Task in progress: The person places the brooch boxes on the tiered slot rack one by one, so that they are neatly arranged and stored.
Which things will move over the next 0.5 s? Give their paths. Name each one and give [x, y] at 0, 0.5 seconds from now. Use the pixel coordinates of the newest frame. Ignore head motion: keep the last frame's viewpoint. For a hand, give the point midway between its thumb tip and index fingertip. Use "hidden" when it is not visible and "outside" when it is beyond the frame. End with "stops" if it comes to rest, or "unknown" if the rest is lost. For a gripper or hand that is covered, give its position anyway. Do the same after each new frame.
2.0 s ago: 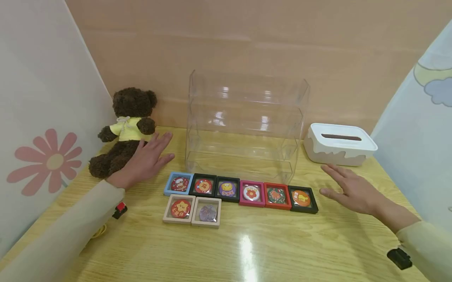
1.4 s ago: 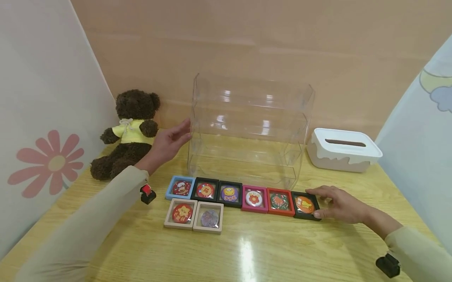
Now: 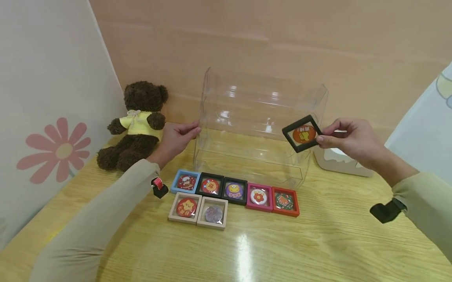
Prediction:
black brooch box with orange-red badge: [304, 134] [270, 108]
right hand: [326, 141] [291, 112]

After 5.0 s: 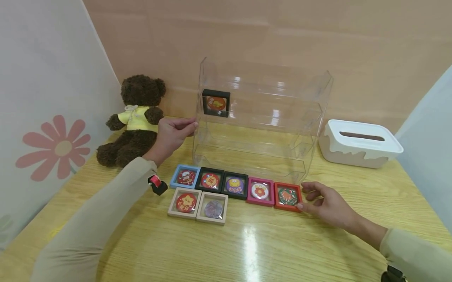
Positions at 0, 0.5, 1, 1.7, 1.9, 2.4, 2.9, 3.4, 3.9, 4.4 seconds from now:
red brooch box with green badge: [288, 197] [289, 198] [292, 200] [297, 191] [300, 186] [302, 168] [296, 146] [285, 120] [272, 109] [260, 99]
right hand: [305, 197] [305, 199] [307, 204] [319, 193] [323, 190] [327, 174] [323, 151] [312, 124] [297, 109] [282, 99]

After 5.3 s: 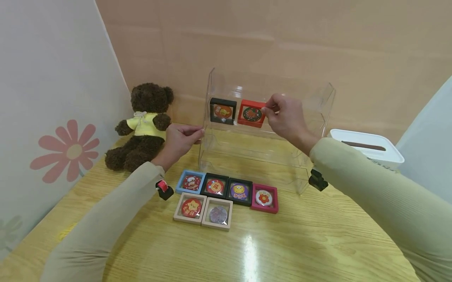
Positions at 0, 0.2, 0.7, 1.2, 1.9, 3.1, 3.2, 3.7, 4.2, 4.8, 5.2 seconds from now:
pink brooch box with white flower badge: [265, 198] [265, 198] [265, 198] [265, 198] [265, 198] [265, 198] [265, 198] [266, 199] [270, 199] [277, 196] [284, 183]
right hand: [268, 110] [266, 110] [264, 110] [270, 123] [283, 199] [281, 201] [280, 201] [280, 202] [285, 205] [295, 198] [305, 186]

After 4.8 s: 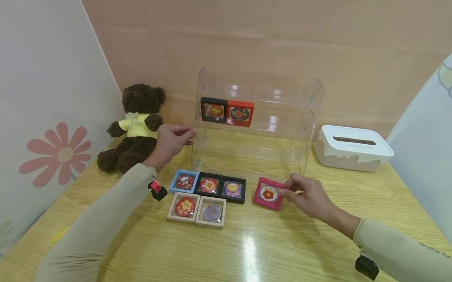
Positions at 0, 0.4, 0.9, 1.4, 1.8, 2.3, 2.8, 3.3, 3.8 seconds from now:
pink brooch box with white flower badge: [269, 193] [275, 180] [277, 160] [279, 134] [277, 121] [274, 112] [273, 109] [270, 114] [268, 117]
right hand: [287, 195] [296, 183] [300, 161] [302, 132] [299, 117] [295, 107] [293, 104] [291, 108] [288, 113]

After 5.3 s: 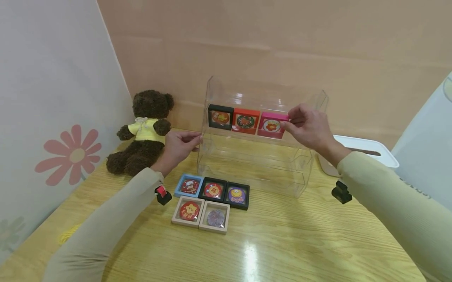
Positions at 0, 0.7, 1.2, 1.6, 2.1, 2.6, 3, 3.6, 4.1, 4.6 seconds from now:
black brooch box with purple and yellow badge: [237, 195] [237, 195] [237, 195] [237, 195] [238, 195] [239, 197] [241, 196] [243, 196] [244, 191] [254, 182]
right hand: [291, 121] [271, 161] [256, 192] [252, 198] [250, 195] [252, 197] [251, 198] [254, 196] [261, 193] [273, 184]

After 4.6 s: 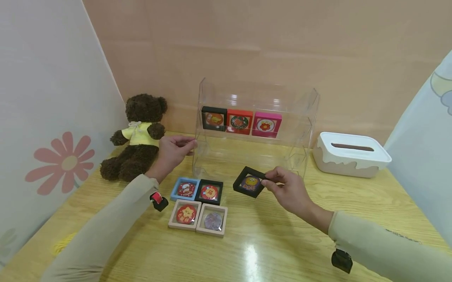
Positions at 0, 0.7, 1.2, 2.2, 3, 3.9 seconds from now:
black brooch box with purple and yellow badge: [250, 183] [271, 152] [289, 132] [305, 109] [297, 116] [292, 124]
right hand: [268, 183] [292, 150] [311, 129] [327, 103] [316, 110] [309, 118]

